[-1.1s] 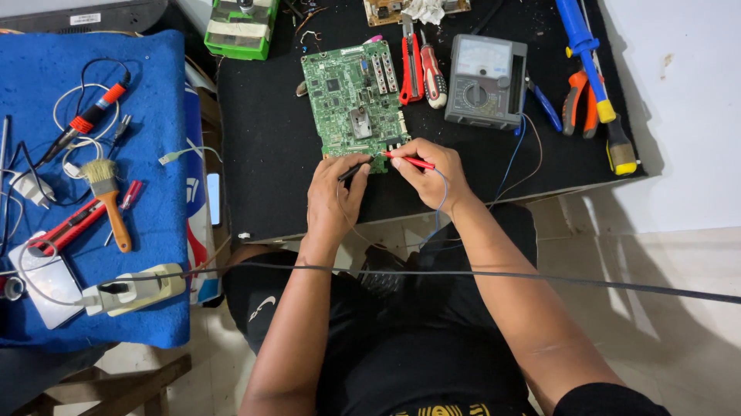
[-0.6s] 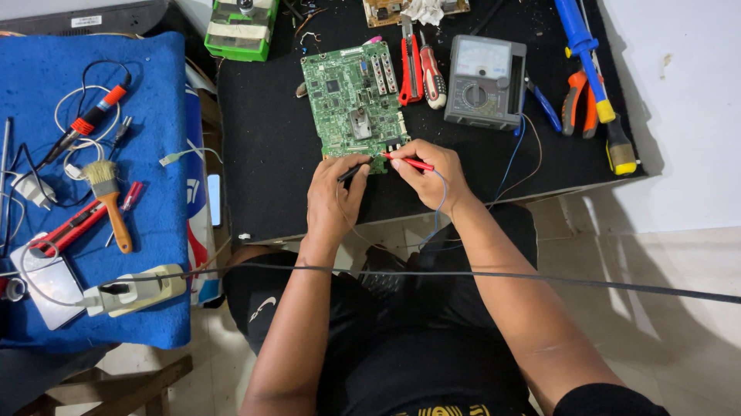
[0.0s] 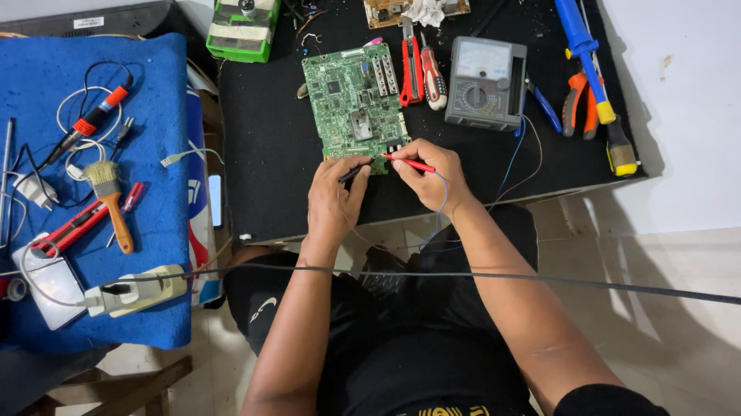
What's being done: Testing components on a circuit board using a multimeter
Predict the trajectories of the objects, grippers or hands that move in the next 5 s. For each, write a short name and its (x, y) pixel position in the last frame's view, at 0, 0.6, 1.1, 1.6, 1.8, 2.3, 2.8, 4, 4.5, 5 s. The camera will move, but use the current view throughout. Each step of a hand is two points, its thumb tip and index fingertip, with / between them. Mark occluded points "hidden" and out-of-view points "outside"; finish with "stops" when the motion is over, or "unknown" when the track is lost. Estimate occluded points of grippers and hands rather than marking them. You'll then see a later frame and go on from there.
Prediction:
black multimeter probe: (350, 173) (355, 189) (351, 194) (349, 191) (351, 189) (346, 194) (348, 193) (346, 194) (353, 192) (353, 191)
left hand: (366, 170)/(366, 160) (374, 176)/(375, 172) (369, 177)/(367, 175) stops
right hand: (396, 163)/(394, 156) (393, 181)/(392, 171) (391, 182)/(393, 162) (395, 174)/(395, 160) (395, 173)/(395, 161) (396, 171)/(398, 167) (398, 171)/(397, 158) (397, 176)/(392, 167) (390, 174)/(390, 168) (393, 174)/(396, 169)

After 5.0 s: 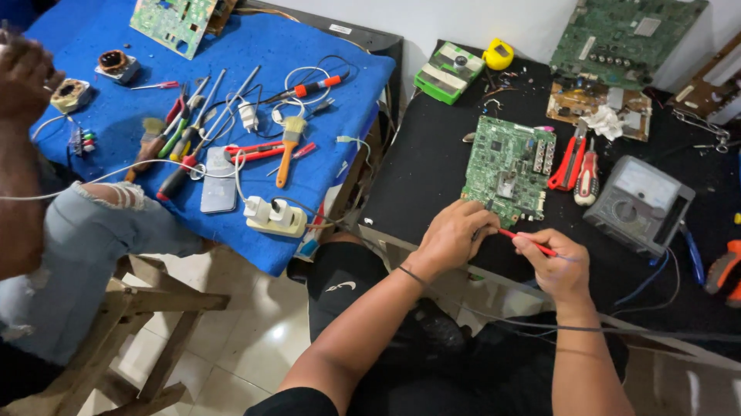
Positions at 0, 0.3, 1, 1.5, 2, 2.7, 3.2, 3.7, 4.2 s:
red multimeter probe: (530, 243) (548, 239) (549, 241) stops
black multimeter probe: (477, 233) (477, 228) (478, 214) (482, 223) (478, 224) (480, 228) (488, 229) stops
left hand: (497, 230)/(495, 225) (494, 223)/(500, 216) (494, 213)/(498, 206) (495, 220)/(498, 216) (496, 220)/(497, 212) (501, 221)/(506, 218) (505, 230)/(509, 222) stops
right hand: (517, 238)/(522, 236) (538, 230)/(537, 230) (535, 232)/(539, 229) (535, 234)/(535, 231) (531, 230)/(534, 227) (528, 235)/(527, 227) (529, 236)/(531, 228) stops

